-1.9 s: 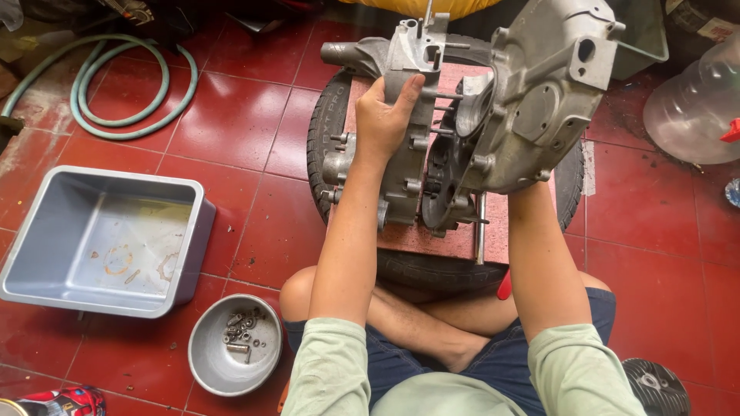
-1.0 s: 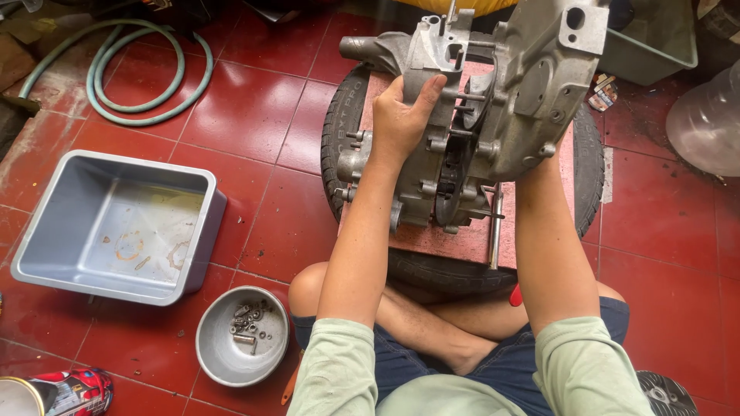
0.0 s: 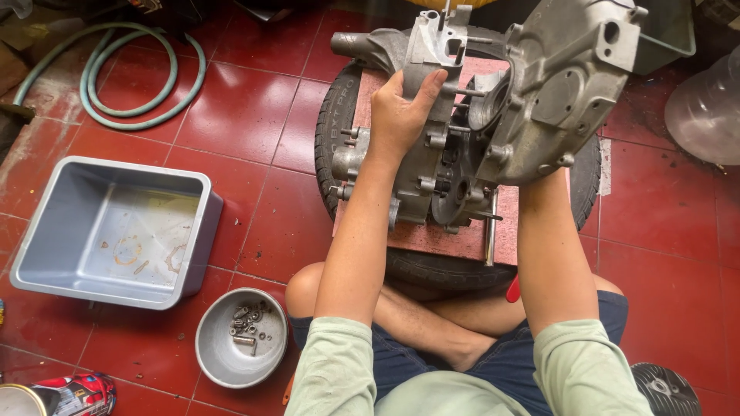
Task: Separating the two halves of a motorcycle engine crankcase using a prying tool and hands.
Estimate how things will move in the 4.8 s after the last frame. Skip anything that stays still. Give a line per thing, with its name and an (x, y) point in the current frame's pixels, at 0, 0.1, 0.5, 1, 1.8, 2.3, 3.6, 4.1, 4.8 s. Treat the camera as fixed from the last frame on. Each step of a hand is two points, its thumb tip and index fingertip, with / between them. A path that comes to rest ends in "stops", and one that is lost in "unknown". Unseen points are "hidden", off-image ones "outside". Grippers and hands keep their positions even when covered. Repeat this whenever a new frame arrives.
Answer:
grey crankcase half with long studs: (419, 129) (419, 130) (421, 132) (422, 130) (421, 133) (423, 129) (426, 126) (430, 126) (435, 118)
grey crankcase half with round flywheel housing: (539, 106) (537, 105) (535, 109) (554, 125) (535, 105) (520, 107) (507, 120) stops
left hand: (442, 77)/(438, 84) (441, 77)/(424, 100) (442, 76)/(428, 97) (441, 77)/(426, 96) (439, 80)/(417, 104) (442, 81)/(414, 102) (456, 88)/(418, 102) (456, 88)/(425, 82) (480, 154)/(430, 62)
right hand: (560, 156)/(528, 147) (562, 155)/(528, 146) (568, 156)/(532, 147) (574, 155)/(535, 149) (539, 98)/(495, 100) (545, 77)/(496, 82) (542, 103)/(531, 75) (526, 111)/(517, 85) (542, 108)/(520, 75)

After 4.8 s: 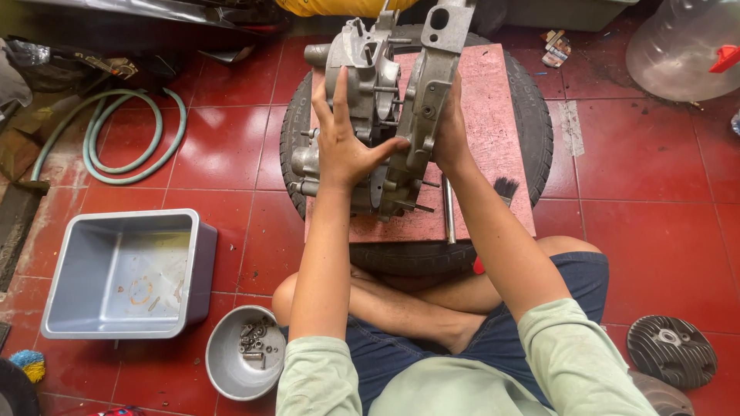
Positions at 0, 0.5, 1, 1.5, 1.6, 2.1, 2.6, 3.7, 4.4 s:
grey crankcase half with long studs: (361, 118) (352, 121) (353, 123) (343, 110) (340, 102) (311, 91) (309, 95) (327, 109) (328, 125)
grey crankcase half with round flywheel housing: (424, 106) (426, 111) (424, 110) (429, 108) (432, 104) (434, 100) (440, 103) (433, 110) (438, 140)
left hand: (409, 142)/(344, 69) (403, 134)/(344, 72) (402, 135)/(344, 72) (402, 141)/(341, 76) (401, 142)/(341, 77) (403, 147)/(338, 77) (391, 130)/(334, 73) (318, 185)/(309, 178) (286, 204)/(273, 192)
right hand: (452, 88)/(439, 61) (443, 113)/(441, 81) (482, 94)/(476, 81) (460, 48)/(433, 59) (459, 37)/(432, 47) (445, 18)/(413, 26) (447, 46)/(409, 46) (469, 76)/(431, 69) (464, 101)/(433, 88)

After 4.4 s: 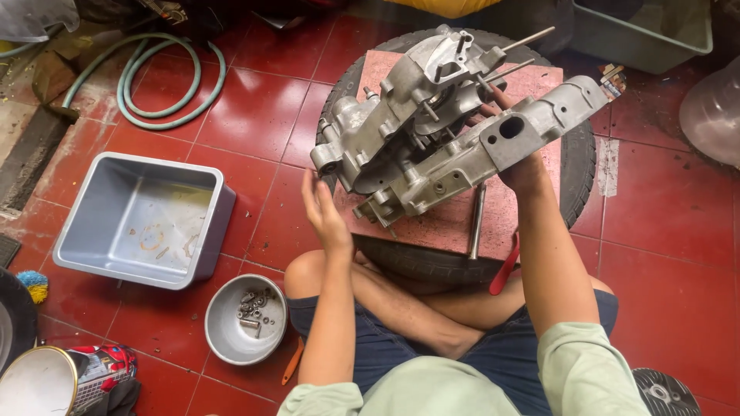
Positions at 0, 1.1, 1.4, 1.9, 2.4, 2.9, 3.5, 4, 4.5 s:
grey crankcase half with round flywheel housing: (480, 153) (450, 149) (458, 168) (469, 180) (480, 209) (485, 258) (493, 267) (482, 183) (469, 157)
left hand: (318, 185)/(306, 170) (309, 174)/(310, 155) (324, 180)/(325, 163) (341, 183)/(343, 181) (341, 199)/(337, 191) (327, 235)/(351, 240) (332, 222)/(358, 232) (332, 186)/(328, 181) (311, 182)/(329, 164)
right hand: (517, 120)/(487, 100) (502, 159)/(489, 149) (510, 156)/(499, 142) (519, 169)/(516, 125) (521, 183)/(516, 140) (517, 211)/(510, 178) (511, 202)/(505, 182) (523, 159)/(514, 148) (526, 145)/(513, 139)

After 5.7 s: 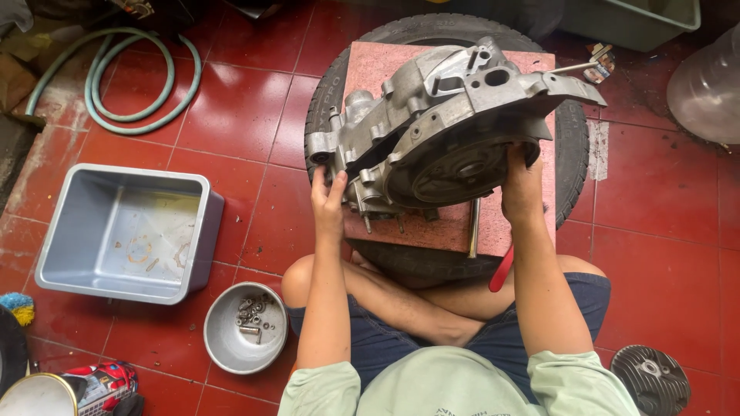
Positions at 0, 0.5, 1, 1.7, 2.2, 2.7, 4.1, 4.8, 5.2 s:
grey crankcase half with long studs: (399, 98) (392, 103) (374, 95) (319, 137) stops
grey crankcase half with round flywheel housing: (457, 148) (456, 147) (437, 138) (441, 136) (441, 147) (474, 198) (468, 205) (450, 148) (447, 144)
left hand: (342, 178)/(326, 161) (350, 169)/(327, 150) (339, 152)/(321, 141) (388, 189)/(328, 155) (368, 162)/(359, 134) (420, 219)/(414, 189) (408, 224)/(402, 191) (384, 160)/(381, 153) (378, 151)/(375, 163)
right hand: (511, 134)/(497, 133) (511, 143)/(494, 129) (493, 124)/(479, 128) (487, 125)/(472, 140) (485, 146)/(487, 127) (497, 175)/(498, 152) (487, 169)/(489, 144) (493, 147)/(496, 127) (489, 133)/(494, 118)

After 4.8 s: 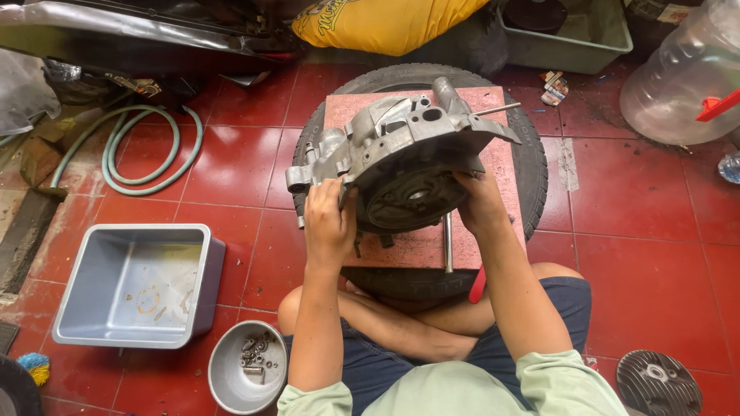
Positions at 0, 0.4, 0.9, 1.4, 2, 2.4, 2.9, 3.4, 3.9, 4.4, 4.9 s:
grey crankcase half with round flywheel housing: (410, 173) (408, 170) (408, 171) (402, 176) (399, 171) (401, 171) (406, 169) (401, 165) (397, 163) (408, 180) (403, 180)
left hand: (352, 189)/(352, 183) (346, 181)/(347, 193) (340, 186)/(348, 199) (326, 191)/(343, 198) (327, 182)/(342, 200) (332, 202)/(342, 185) (336, 206)/(343, 185) (332, 194)/(337, 177) (335, 170)/(344, 192) (342, 201)/(348, 186) (342, 195)/(352, 176)
right hand: (450, 168)/(451, 152) (444, 157)/(447, 144) (434, 158)/(447, 137) (427, 151)/(440, 130) (421, 145)/(433, 120) (428, 148)/(439, 121) (432, 141)/(445, 113) (431, 133)/(439, 109) (429, 135)/(438, 106) (441, 158)/(453, 132) (435, 156)/(444, 127)

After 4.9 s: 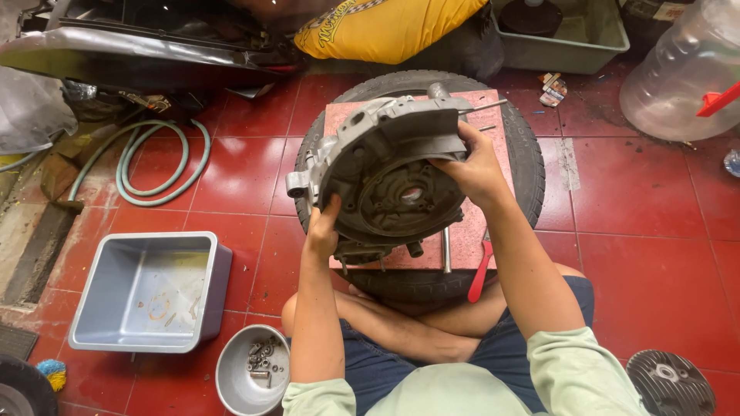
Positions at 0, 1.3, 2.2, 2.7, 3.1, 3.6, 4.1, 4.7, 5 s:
grey crankcase half with round flywheel housing: (394, 179) (381, 168) (382, 174) (381, 177) (380, 174) (375, 172) (374, 169) (378, 160) (377, 158)
left hand: (336, 196)/(346, 178) (315, 182)/(320, 163) (318, 201)/(317, 185) (307, 198)/(310, 181) (308, 192)/(313, 173) (305, 166)/(320, 185) (301, 173)/(320, 189) (308, 175)/(323, 185) (309, 168)/(324, 180)
right hand: (424, 154)/(432, 126) (401, 152)/(414, 121) (399, 155)/(412, 124) (401, 161)/(412, 134) (401, 158)/(412, 131) (397, 161)/(411, 129) (397, 158)/(410, 121) (413, 134)/(426, 109) (426, 139)/(441, 111)

